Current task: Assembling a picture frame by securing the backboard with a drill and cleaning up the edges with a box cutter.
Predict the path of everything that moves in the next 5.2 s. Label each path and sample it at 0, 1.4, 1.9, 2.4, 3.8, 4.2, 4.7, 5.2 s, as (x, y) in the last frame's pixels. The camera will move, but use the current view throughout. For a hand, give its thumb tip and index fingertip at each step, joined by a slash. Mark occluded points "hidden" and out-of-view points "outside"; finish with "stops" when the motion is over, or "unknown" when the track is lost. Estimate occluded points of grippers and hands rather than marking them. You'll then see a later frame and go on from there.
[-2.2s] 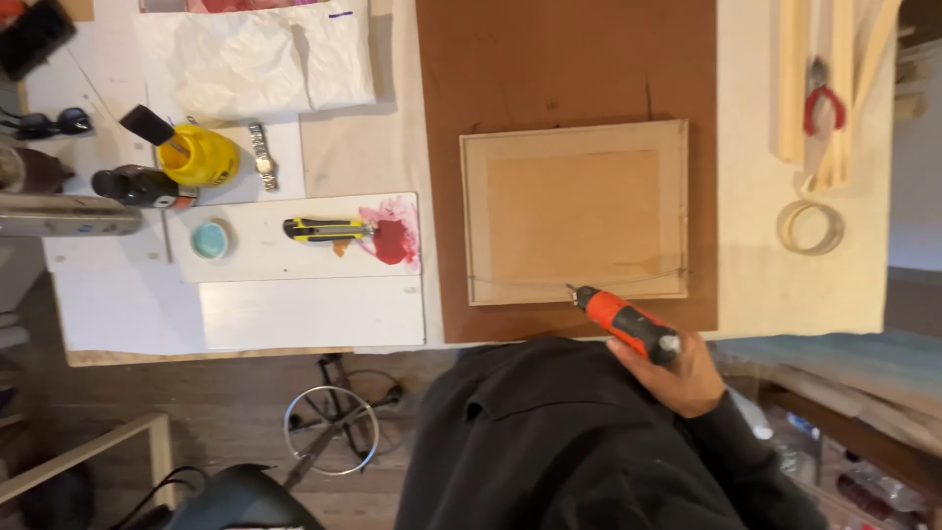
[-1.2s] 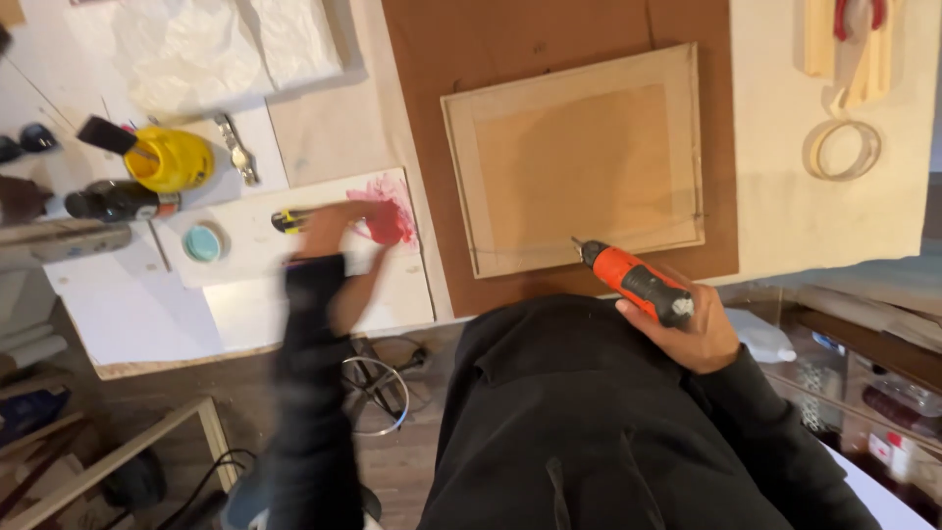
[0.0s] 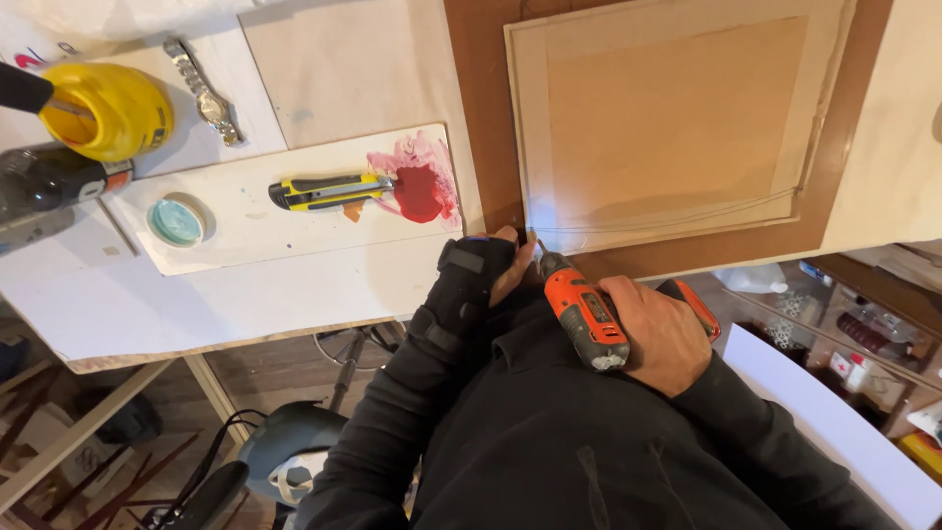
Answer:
orange and black cordless drill: (584, 314) (570, 305) (570, 302) (574, 293) (570, 290) (566, 288) (566, 291) (695, 321)
thin metal hanging wire: (670, 222) (671, 222) (669, 222) (668, 225) (669, 232) (667, 228) (668, 228) (669, 243)
left hand: (533, 246)/(510, 253) (531, 240)/(512, 250) (531, 239)/(514, 251) (532, 240)/(515, 251) (540, 252)/(519, 250) (531, 254)/(536, 232) (526, 248)/(534, 236) (538, 251)/(536, 249)
right hand: (597, 331)/(605, 288) (583, 317)/(591, 281) (584, 312)/(591, 282) (578, 313)/(588, 275) (570, 305)/(589, 283) (566, 309)/(589, 285) (569, 317)/(588, 287) (675, 349)/(677, 309)

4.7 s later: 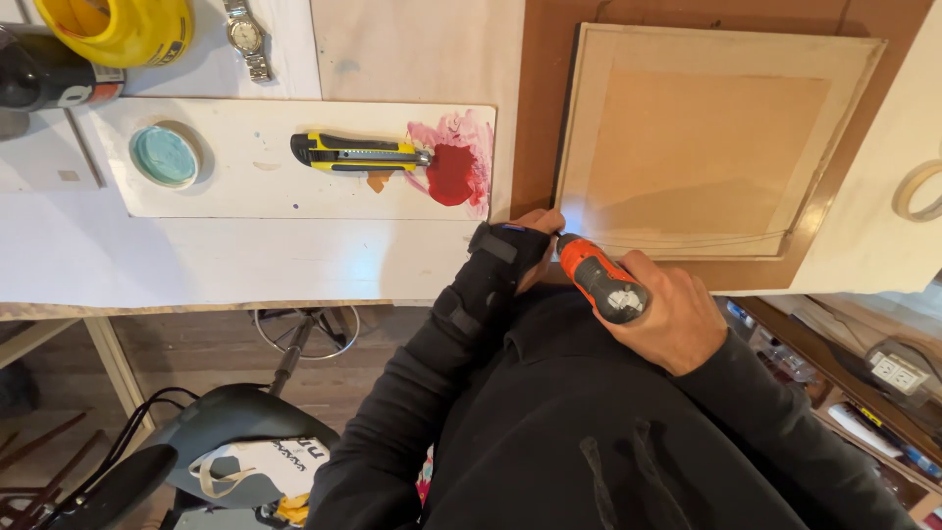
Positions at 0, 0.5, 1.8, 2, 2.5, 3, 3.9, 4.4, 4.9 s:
orange and black cordless drill: (599, 278) (722, 316) (807, 298) (924, 310) (895, 291) (882, 279) (895, 264) (889, 267) (939, 283)
thin metal hanging wire: (677, 240) (684, 259) (688, 256) (689, 256) (689, 253) (684, 252) (690, 255) (686, 269) (696, 244)
left hand: (549, 239)/(559, 228) (564, 241)/(563, 239) (576, 244)/(582, 236) (578, 246)/(582, 238) (579, 248)/(580, 240) (576, 246)/(578, 237) (584, 248)/(587, 242) stops
right hand: (598, 304)/(621, 277) (700, 341)/(706, 304) (788, 323)/(803, 295) (883, 318)/(882, 307) (864, 304)/(857, 298) (860, 296)/(856, 294) (877, 290)/(870, 286) (871, 293)/(867, 288) (900, 301)/(897, 292)

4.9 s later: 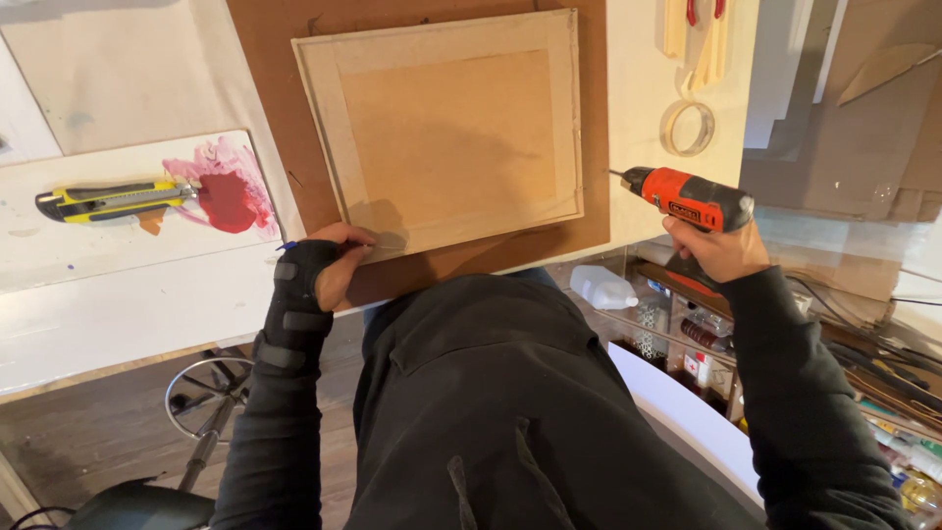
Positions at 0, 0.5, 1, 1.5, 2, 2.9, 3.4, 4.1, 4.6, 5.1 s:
orange and black cordless drill: (687, 200) (623, 195) (537, 225) (477, 256) (452, 281) (446, 292) (389, 303) (315, 345) (304, 346) (301, 348)
thin metal hanging wire: (486, 221) (425, 187) (145, 250) (114, 221) (52, 201) stops
small dark screw: hidden hidden (274, 276) (274, 276) hidden hidden outside outside stops
left hand: (363, 249)/(369, 242) (260, 285)/(263, 280) (80, 352)/(75, 347) (80, 357)/(75, 352) (225, 236)/(215, 215) (90, 261)/(86, 259) outside (262, 289)/(283, 281) (260, 302)/(274, 288) (256, 301)/(267, 289)
right hand: (664, 225)/(665, 219) (601, 219)/(602, 205) (525, 246)/(528, 233) (465, 275)/(470, 258) (442, 301)/(445, 276) (438, 312)/(437, 280) (392, 326)/(385, 296) (369, 341)/(318, 299) (362, 341)/(306, 301) (355, 346)/(303, 300)

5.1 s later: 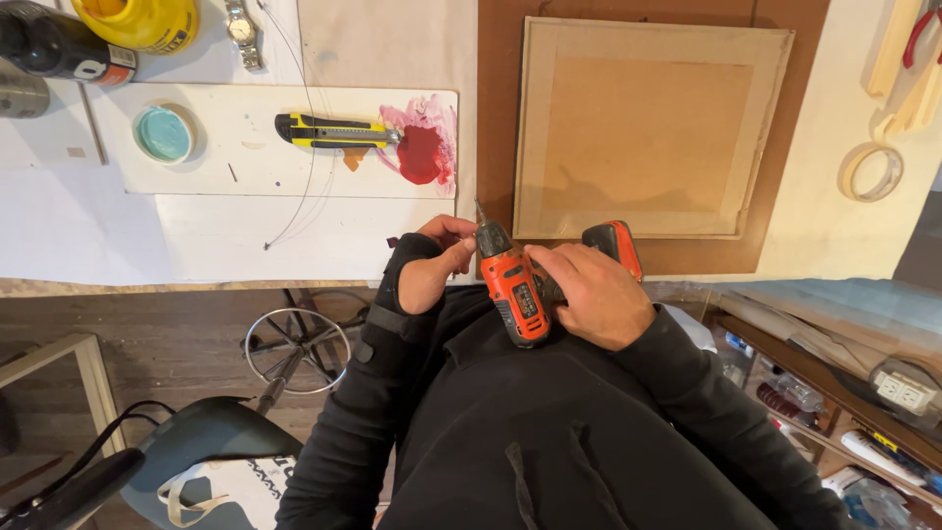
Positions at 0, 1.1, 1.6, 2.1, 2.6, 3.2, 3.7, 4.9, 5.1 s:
orange and black cordless drill: (517, 291) (377, 234) (373, 223) stops
strip of brown paper tape: (755, 135) (755, 135) (755, 135) (755, 135) (755, 135) (755, 135) (755, 135) (738, 169) (731, 165)
left hand: (469, 242)/(475, 235) (326, 250)/(325, 239) (398, 202)/(397, 190) (524, 219)/(531, 190) (518, 236)/(503, 198) (556, 234)/(550, 208) (702, 241)/(715, 206) (704, 190)/(692, 189) (699, 185)/(685, 183)
right hand: (559, 304)/(532, 248) (413, 243)/(392, 209) (493, 228)/(491, 210) (705, 230)/(728, 202) (735, 221)/(738, 217) (717, 222)/(723, 230) (733, 216)/(730, 225) (725, 225)/(734, 221) (725, 222)/(734, 216)

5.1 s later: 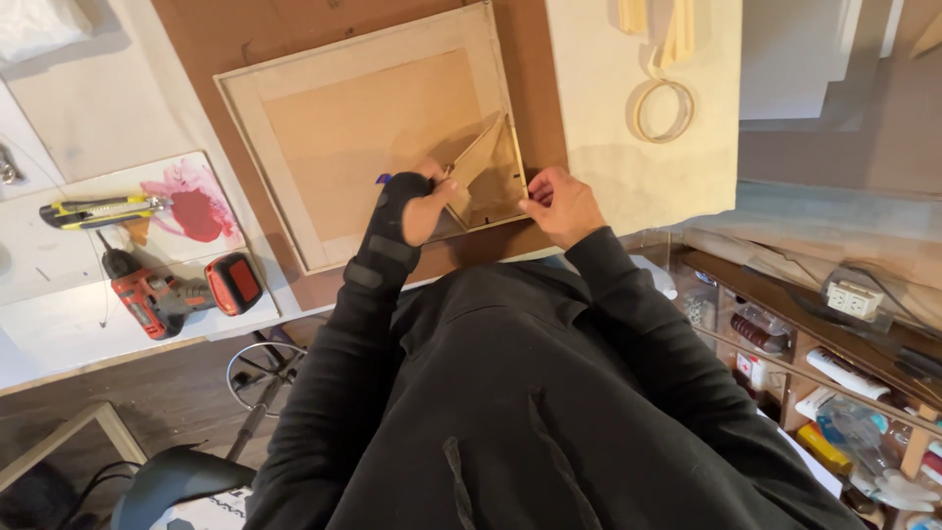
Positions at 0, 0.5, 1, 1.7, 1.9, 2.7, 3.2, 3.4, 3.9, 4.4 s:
strip of brown paper tape: (477, 156) (492, 145) (469, 107) (466, 102) (544, 142) (387, 196) (319, 168) (329, 241) (343, 239) (204, 261)
strip of brown paper tape: (336, 253) (336, 253) (336, 253) (336, 253) (336, 253) (387, 263) (281, 299) (255, 312) (306, 321) (187, 382)
left hand: (454, 184)/(444, 184) (494, 161)/(476, 157) (458, 112)/(464, 134) (465, 141)/(466, 153) (508, 218)/(511, 212) (331, 239)/(338, 219) (299, 242)/(307, 237) (341, 288)/(320, 269) (341, 289)/(330, 281) (249, 312)/(248, 301)
right hand: (522, 202)/(535, 191) (507, 163)/(532, 144) (514, 163)/(536, 147) (514, 164)/(538, 151) (518, 169)/(537, 154) (438, 229)/(460, 243) (348, 247)/(368, 265) (329, 241)/(343, 259) (395, 285)/(355, 226) (396, 281)/(359, 218)

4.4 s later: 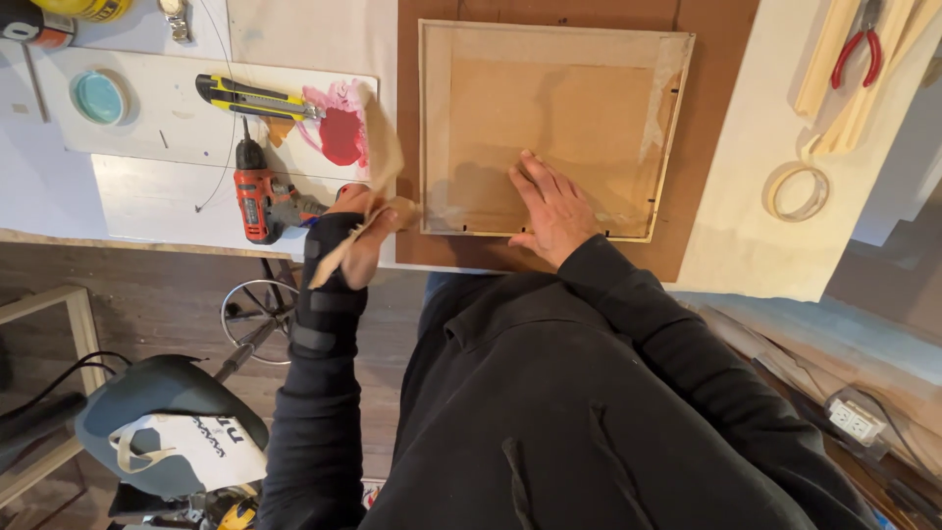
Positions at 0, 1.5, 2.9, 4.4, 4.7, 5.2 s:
strip of brown paper tape: (381, 147) (467, 127) (464, 116) (407, 195) (485, 151) (494, 187)
strip of brown paper tape: (341, 253) (450, 87) (446, 82) hidden hidden hidden
left hand: (392, 216)/(393, 205) (411, 153)/(407, 138) (414, 162)/(398, 120) (430, 188)/(430, 144) (492, 185)/(491, 146) (496, 203)/(491, 169)
right hand: (513, 245)/(513, 170) (455, 239)/(461, 237) (430, 233)/(444, 227) (373, 197)/(378, 137) (501, 131)/(455, 132) (504, 177)/(467, 171)

